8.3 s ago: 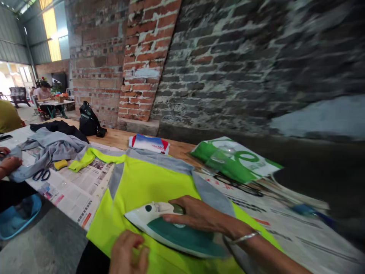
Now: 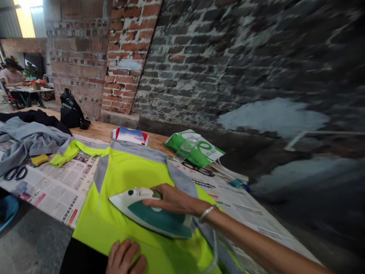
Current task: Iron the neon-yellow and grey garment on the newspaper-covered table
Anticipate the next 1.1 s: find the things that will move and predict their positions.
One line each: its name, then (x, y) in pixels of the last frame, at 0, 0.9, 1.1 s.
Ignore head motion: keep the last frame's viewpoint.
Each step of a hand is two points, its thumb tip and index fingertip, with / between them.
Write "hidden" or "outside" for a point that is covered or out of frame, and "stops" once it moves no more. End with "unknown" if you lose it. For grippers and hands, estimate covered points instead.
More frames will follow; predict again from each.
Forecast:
teal and white clothes iron: (152, 211) (159, 181) (157, 205)
right hand: (142, 201)/(154, 203) (146, 167)/(160, 175) (145, 194)/(161, 199)

